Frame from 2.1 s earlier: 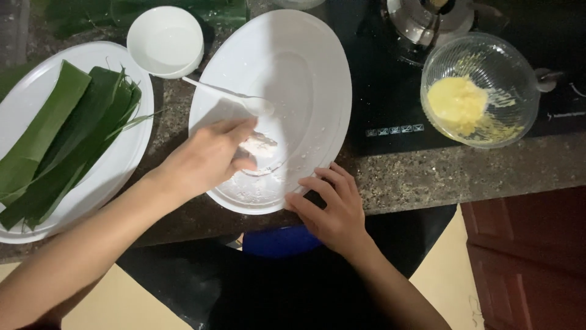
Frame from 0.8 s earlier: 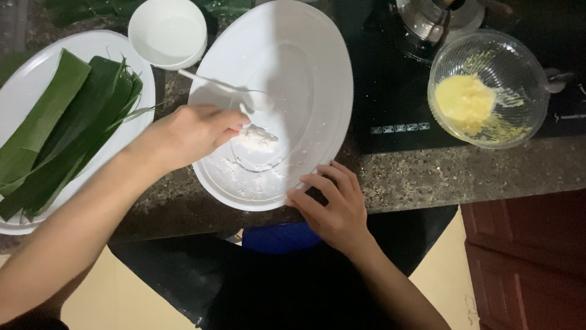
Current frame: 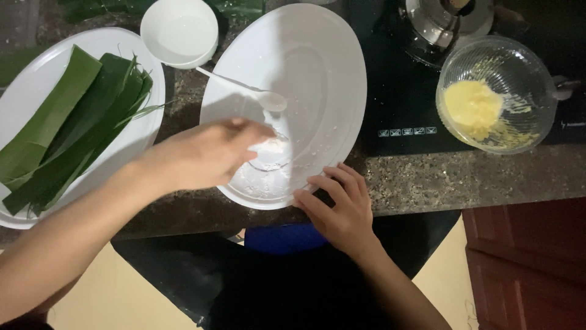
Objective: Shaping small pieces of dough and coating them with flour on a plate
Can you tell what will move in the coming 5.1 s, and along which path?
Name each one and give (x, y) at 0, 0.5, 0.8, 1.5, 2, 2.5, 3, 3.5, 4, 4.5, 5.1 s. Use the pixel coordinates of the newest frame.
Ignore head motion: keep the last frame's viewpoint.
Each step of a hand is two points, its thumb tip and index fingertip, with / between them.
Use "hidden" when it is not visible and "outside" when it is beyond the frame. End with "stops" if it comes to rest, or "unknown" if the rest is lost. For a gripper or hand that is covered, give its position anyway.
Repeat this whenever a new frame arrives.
left hand: (258, 151)/(266, 140) (257, 152)/(263, 138) (254, 193)/(247, 154) (275, 194)/(288, 164) (248, 172)/(261, 172) (269, 139)/(268, 139) (272, 156)/(282, 129) (275, 152)/(285, 141) (273, 151)/(283, 147) (269, 146)/(285, 148) (281, 138)/(283, 128)

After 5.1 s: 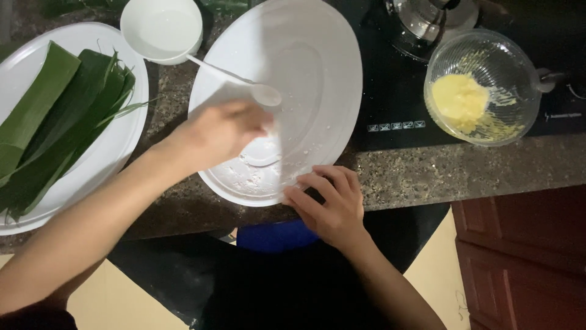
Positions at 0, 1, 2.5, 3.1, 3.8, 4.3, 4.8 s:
small lump of white dough: (264, 141) (265, 136) (275, 138) (283, 136) (282, 143) (274, 137) (277, 150)
left hand: (269, 134)/(272, 123) (271, 137)/(267, 118) (288, 151)/(271, 135) (289, 144)/(286, 130) (278, 144)/(284, 143) (277, 136)/(274, 152) (282, 140)/(272, 154)

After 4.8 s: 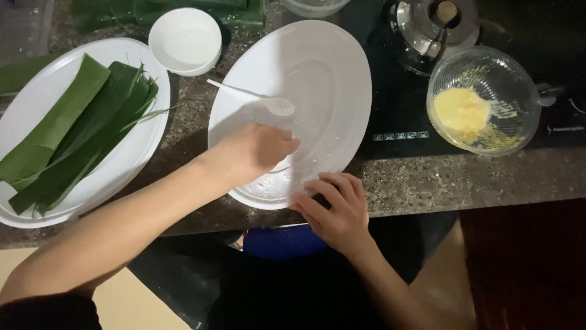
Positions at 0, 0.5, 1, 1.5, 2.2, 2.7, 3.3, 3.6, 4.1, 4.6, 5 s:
left hand: (289, 143)/(280, 157) (287, 148)/(285, 154) (279, 144)/(283, 150) (285, 151)/(288, 151) (291, 148)/(290, 156) (278, 142)/(290, 150) (282, 147)/(279, 160) (290, 148)/(280, 159) (298, 148)/(285, 159) (293, 138)/(307, 134) (286, 135)/(292, 126)

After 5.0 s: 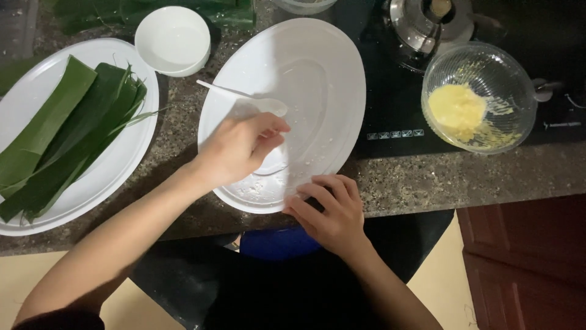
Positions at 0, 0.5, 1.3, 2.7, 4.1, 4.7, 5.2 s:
left hand: (279, 138)/(285, 128) (288, 146)/(286, 149) (290, 150)/(267, 163) (272, 153)/(281, 147) (289, 157)/(274, 153) (288, 153)/(271, 156) (270, 159)/(263, 148)

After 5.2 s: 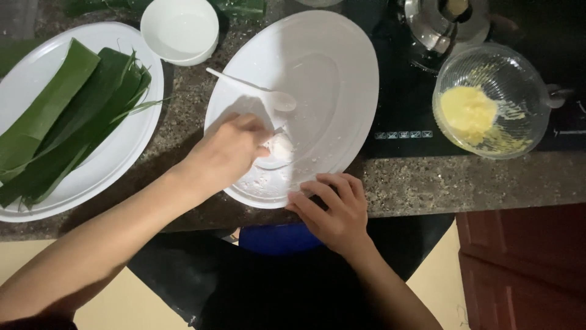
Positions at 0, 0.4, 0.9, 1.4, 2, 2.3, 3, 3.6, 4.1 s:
left hand: (274, 155)/(267, 143) (258, 146)/(252, 147) (260, 133)/(271, 127) (277, 150)/(286, 147) (288, 150)/(279, 143) (285, 150)/(284, 150) (281, 146)/(283, 156) (283, 145)/(277, 155) (280, 142)/(278, 151)

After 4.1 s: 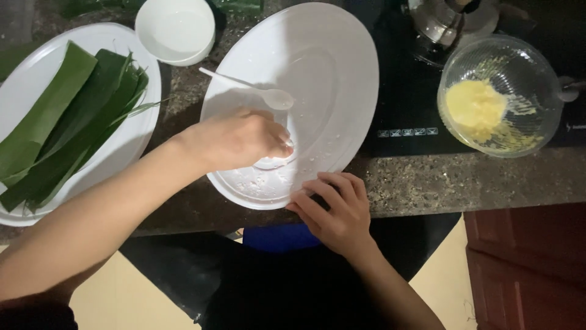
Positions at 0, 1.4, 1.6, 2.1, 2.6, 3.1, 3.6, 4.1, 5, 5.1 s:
small lump of white dough: (286, 146) (272, 142) (269, 143) (274, 145) (278, 146) (283, 131) (279, 147) (282, 146) (277, 127) (273, 127)
left hand: (278, 142)/(275, 151) (261, 147)/(264, 151) (260, 143)/(253, 152) (269, 132)/(273, 144) (278, 129)/(277, 142) (275, 150)/(287, 140) (282, 164)/(283, 138) (282, 154)/(280, 146) (280, 135)/(286, 119) (275, 137)/(283, 122)

